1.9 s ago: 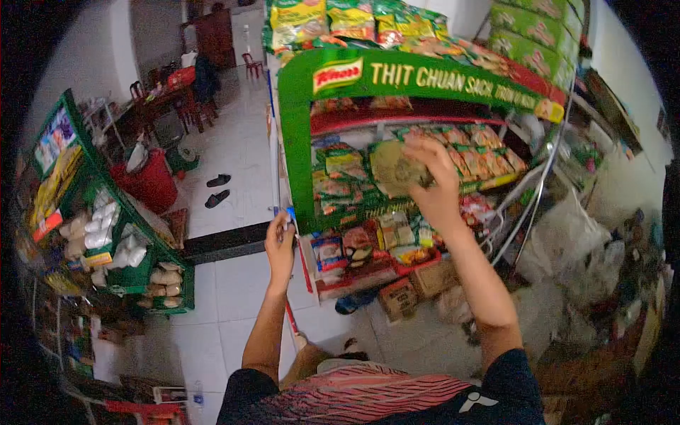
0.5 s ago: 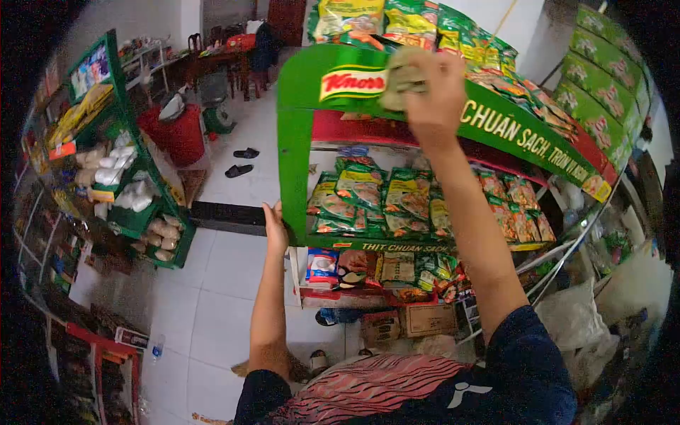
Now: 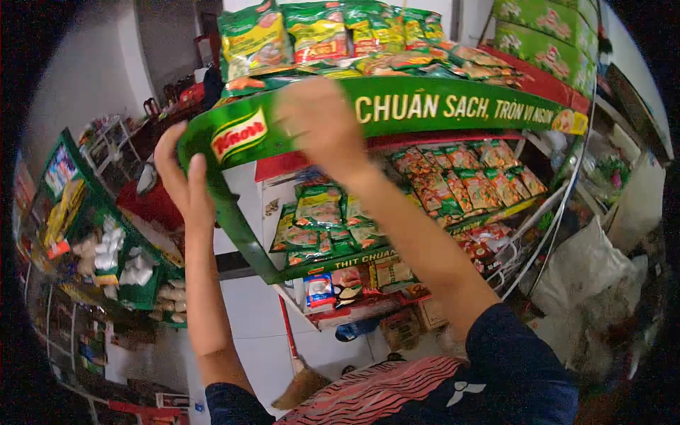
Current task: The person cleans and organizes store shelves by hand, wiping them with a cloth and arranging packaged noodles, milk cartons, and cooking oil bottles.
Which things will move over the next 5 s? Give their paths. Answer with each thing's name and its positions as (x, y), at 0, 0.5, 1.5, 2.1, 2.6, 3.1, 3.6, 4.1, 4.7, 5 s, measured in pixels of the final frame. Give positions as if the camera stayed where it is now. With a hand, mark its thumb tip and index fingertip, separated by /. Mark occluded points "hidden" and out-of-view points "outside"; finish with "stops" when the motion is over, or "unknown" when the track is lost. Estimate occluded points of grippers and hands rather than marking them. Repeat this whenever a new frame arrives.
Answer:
olive-green cleaning cloth: (292, 109) (428, 104) (559, 119) (558, 115) (483, 108) (322, 110) (247, 244) (308, 281) (349, 276) (446, 246)
left hand: (198, 152)/(182, 128) (403, 103)/(396, 62) (405, 97)/(379, 69) (391, 97)/(372, 68) (473, 155)/(487, 122) (329, 117)/(335, 99) (250, 243)/(239, 232) (303, 279)/(294, 275) (330, 272)/(326, 269) (361, 262)/(358, 252)
right hand: (294, 122)/(288, 110) (423, 118)/(420, 105) (557, 113)/(562, 111) (554, 113)/(559, 106) (501, 120)/(492, 93) (442, 101)/(443, 77) (428, 98)/(436, 77) (408, 209)/(407, 203) (349, 264)/(341, 266) (443, 242)/(442, 240)

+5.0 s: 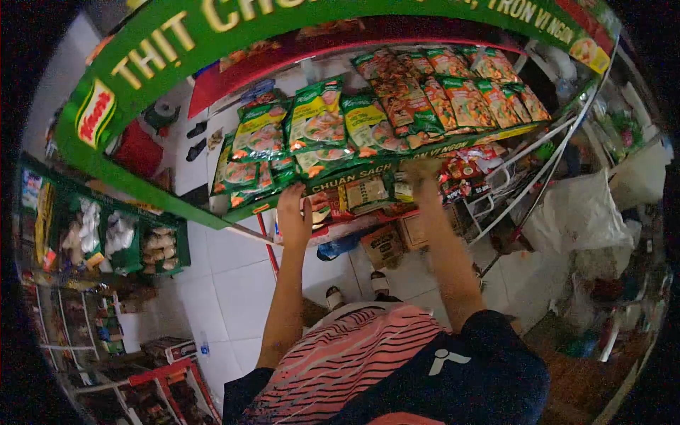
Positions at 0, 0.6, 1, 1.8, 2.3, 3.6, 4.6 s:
olive-green cleaning cloth: (421, 170) (451, 155) (482, 142) (510, 130) (508, 22) (257, 333) (200, 417)
left hand: (306, 199)/(302, 187) (315, 195)/(297, 181) (315, 193)/(299, 182) (302, 204)/(299, 188) (110, 163)/(89, 150) (263, 341)/(257, 328) outside
right hand: (418, 165)/(416, 162) (456, 152)/(457, 149) (482, 146)/(487, 139) (521, 133)/(525, 117) (517, 19)/(510, 3) (262, 333)/(242, 327) (198, 412)/(189, 410)

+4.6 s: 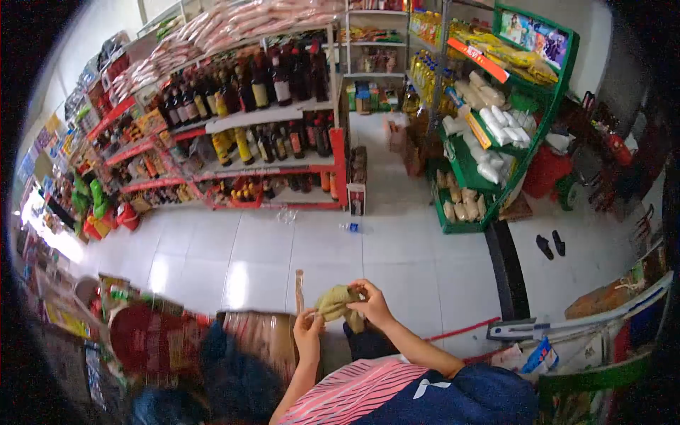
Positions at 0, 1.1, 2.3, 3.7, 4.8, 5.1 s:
olive-green cleaning cloth: (338, 304) (373, 113) (467, 54) (488, 79) (472, 122) (468, 115)
left hand: (320, 317)/(317, 312) (376, 115)/(369, 109) (466, 60)/(469, 53) (485, 83)/(490, 78) (452, 106)/(457, 103) (453, 106)/(456, 104)
right hand: (348, 305)/(350, 287) (403, 111)/(404, 106) (498, 70)/(500, 69) (482, 78)/(491, 78) (474, 121)/(478, 123) (468, 113)/(471, 114)

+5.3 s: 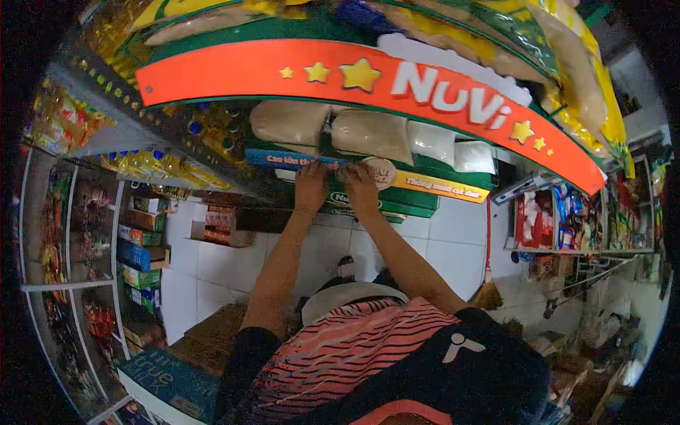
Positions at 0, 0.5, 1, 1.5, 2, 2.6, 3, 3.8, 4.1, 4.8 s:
olive-green cleaning cloth: (354, 173) (342, 174) (261, 173) (158, 257) (115, 330) outside (141, 402) (163, 418) (136, 397) (122, 379)
left hand: (325, 180)/(322, 169) (315, 180)/(314, 168) (256, 185)/(247, 167) (165, 256)/(155, 258) (120, 341)/(118, 334) (189, 411)/(190, 419) (190, 413)/(189, 419) (193, 408)/(189, 417) (194, 411)/(189, 419) outside
right hand: (347, 185)/(344, 172) (338, 183)/(336, 170) (259, 175)/(255, 166) (157, 256)/(156, 249) (116, 326)/(109, 325) outside (146, 406)/(144, 408) (163, 419)/(166, 423) (139, 399)/(138, 400) (126, 381)/(121, 384)

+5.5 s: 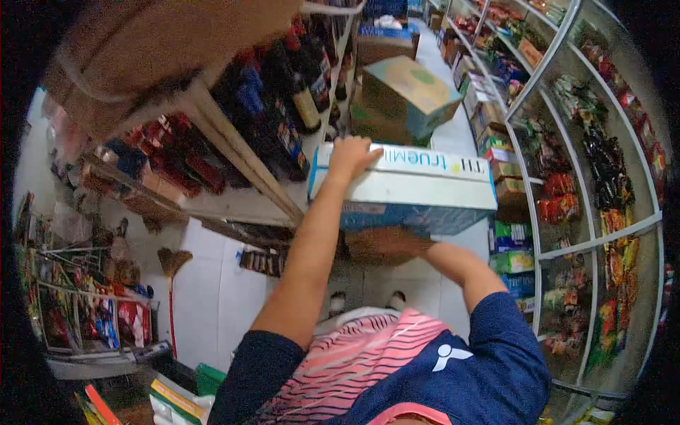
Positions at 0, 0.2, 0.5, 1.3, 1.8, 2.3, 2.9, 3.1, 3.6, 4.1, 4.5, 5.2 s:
olive-green cleaning cloth: (404, 205) (376, 209) (438, 231) (481, 196) (494, 171) (470, 157) (475, 163) (468, 158) (445, 162) (442, 164) (424, 178) (355, 150)
left hand: (381, 152)/(366, 149) (381, 152)/(367, 150) (382, 151)/(367, 150) (385, 151)/(372, 149) (380, 151)/(367, 151) (384, 147)/(374, 145) (403, 163)/(375, 157) (425, 171)/(400, 168) (424, 170)/(399, 171) (356, 162)/(332, 166) stops
right hand: (356, 255)/(345, 247) (364, 231)/(349, 223) (433, 243)/(422, 237) (479, 198)/(480, 191) (494, 175)/(497, 163) (481, 156)/(469, 150) (482, 180)/(466, 157) (468, 178)/(454, 160) (455, 173)/(432, 154) (450, 164)/(433, 163) (431, 177)/(416, 179) (362, 155)/(351, 148)

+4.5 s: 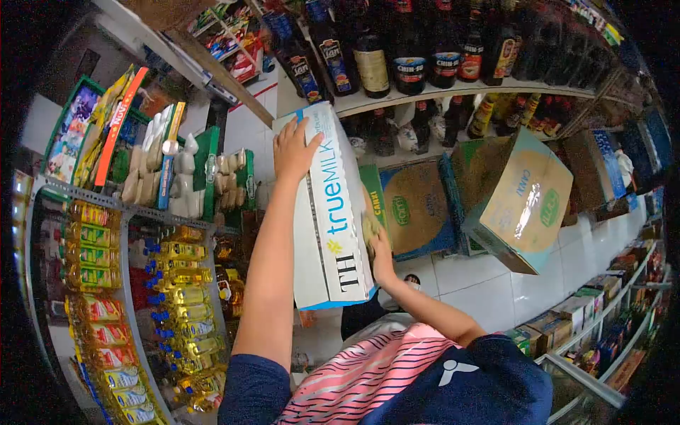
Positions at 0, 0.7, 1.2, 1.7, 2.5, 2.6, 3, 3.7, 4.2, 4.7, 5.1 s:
olive-green cleaning cloth: (371, 232) (350, 136) (358, 154) (365, 180) (361, 185) (352, 172) (378, 243) (438, 310) (533, 353) (573, 299) hidden
left hand: (320, 137)/(304, 119) (320, 137)/(305, 118) (318, 138)/(307, 117) (318, 137)/(303, 113) (321, 137)/(304, 112) (320, 138)/(303, 114) (320, 136)/(302, 114) (465, 258)/(471, 254) (535, 359)/(542, 350) (573, 302)/(575, 295) unknown
right hand: (369, 239)/(371, 224) (345, 145)/(354, 133) (351, 157)/(358, 154) (361, 174)/(362, 175) (361, 181)/(362, 185) (355, 169)/(357, 171) (378, 238)/(377, 240) (446, 311)/(441, 308) (531, 385)/(536, 375) (578, 421)/(580, 419) unknown

